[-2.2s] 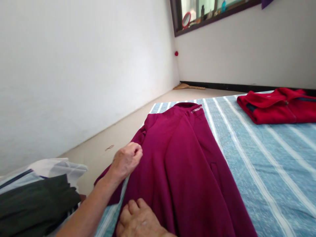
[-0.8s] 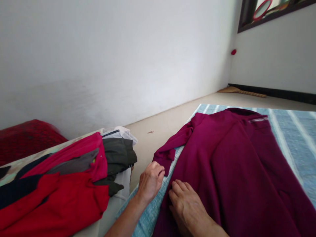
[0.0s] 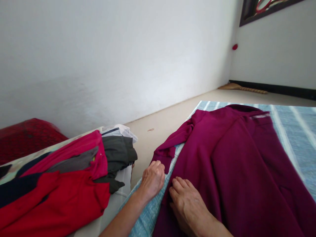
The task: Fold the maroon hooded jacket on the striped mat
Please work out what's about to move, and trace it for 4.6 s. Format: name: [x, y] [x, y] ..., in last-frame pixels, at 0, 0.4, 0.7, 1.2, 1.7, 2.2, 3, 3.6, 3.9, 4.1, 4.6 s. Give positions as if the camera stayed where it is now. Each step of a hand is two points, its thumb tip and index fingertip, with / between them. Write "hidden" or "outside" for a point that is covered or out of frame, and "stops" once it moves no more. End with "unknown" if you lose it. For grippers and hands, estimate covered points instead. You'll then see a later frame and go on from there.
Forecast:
left hand: [161, 169]/[163, 175] [147, 163]/[148, 168] [163, 171]/[164, 176] [162, 171]/[164, 178] [149, 163]/[151, 168] [163, 170]/[163, 177] [158, 170]/[160, 176] [163, 169]/[163, 177] [163, 171]/[165, 176] [158, 171]/[160, 177] [139, 171]/[137, 176]

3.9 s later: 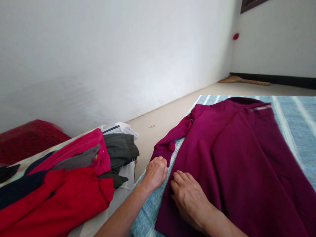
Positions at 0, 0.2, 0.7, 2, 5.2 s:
maroon hooded jacket: [234, 166] [234, 165] [234, 166] [225, 152] [239, 170]
left hand: [164, 166]/[166, 170] [159, 165]/[161, 171] [140, 166]/[138, 171] [155, 144]/[154, 140] [225, 214]/[229, 209]
right hand: [173, 196]/[170, 187] [173, 195]/[170, 187] [173, 195]/[170, 188] [165, 184]/[167, 181] outside

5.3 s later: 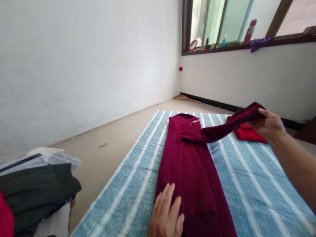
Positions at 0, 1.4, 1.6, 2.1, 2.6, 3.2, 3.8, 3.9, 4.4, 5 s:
maroon hooded jacket: [190, 172] hidden [193, 167] [195, 172] [193, 175] [190, 172] [189, 170] [187, 169] [185, 162] [186, 148]
left hand: [178, 214]/[180, 200] [181, 191]/[174, 173] [179, 189]/[174, 172] [181, 185]/[174, 168] [175, 186]/[176, 169] [178, 176]/[173, 163] [179, 179]/[174, 164] [179, 179]/[174, 164] [177, 169]/[176, 162] [173, 130]/[176, 129]

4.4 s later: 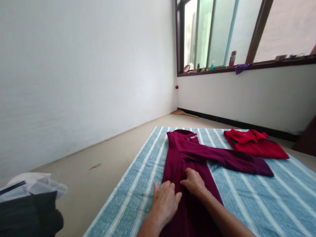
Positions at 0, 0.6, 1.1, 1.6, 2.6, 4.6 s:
maroon hooded jacket: [187, 184] [186, 167] [187, 165] [190, 165] [186, 162] [188, 169]
left hand: [178, 193]/[176, 185] [172, 148]/[175, 146] [171, 149]/[173, 146] [178, 151]/[177, 147] [179, 151]/[177, 148] [180, 149]/[178, 145]
right hand: [183, 182]/[184, 177] [184, 181]/[183, 179] [195, 146]/[197, 146] [203, 147]/[204, 147] unknown

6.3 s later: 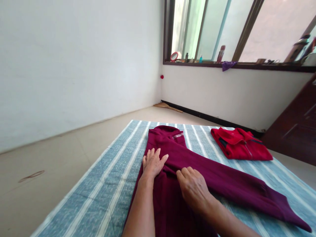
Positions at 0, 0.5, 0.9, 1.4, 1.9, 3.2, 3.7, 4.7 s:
maroon hooded jacket: [171, 183] [169, 182] [168, 182] [165, 182] [165, 178] [166, 177] [166, 169] [166, 169]
left hand: [166, 155]/[159, 149] [169, 159]/[159, 149] [165, 155]/[159, 149] [164, 155]/[159, 149] [163, 156]/[157, 149] [153, 150]/[153, 150] [155, 141]/[154, 136] [162, 142]/[162, 139]
right hand: [184, 179]/[178, 181] [180, 181]/[179, 185] [176, 179]/[176, 178] [173, 171]/[172, 175] [168, 175]/[171, 180] [160, 180]/[163, 164] stops

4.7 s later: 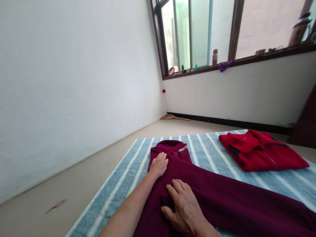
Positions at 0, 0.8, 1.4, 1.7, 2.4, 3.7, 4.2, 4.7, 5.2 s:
maroon hooded jacket: [170, 191] [170, 190] [170, 189] [171, 189] [172, 191] [176, 200] [172, 208] [162, 227] outside
left hand: [167, 159]/[167, 155] [162, 155]/[167, 152] [168, 152]/[167, 150] [167, 153]/[167, 150] [171, 163]/[169, 154] [173, 164]/[171, 157] [175, 164]/[173, 157] [174, 165]/[172, 157] [180, 193]/[177, 170]
right hand: [163, 211]/[166, 187] [162, 211]/[165, 187] [161, 208]/[166, 187] [162, 208]/[166, 186] [163, 210]/[165, 190] [249, 205]/[266, 213] outside [202, 236]/outside [207, 191]/[217, 190]

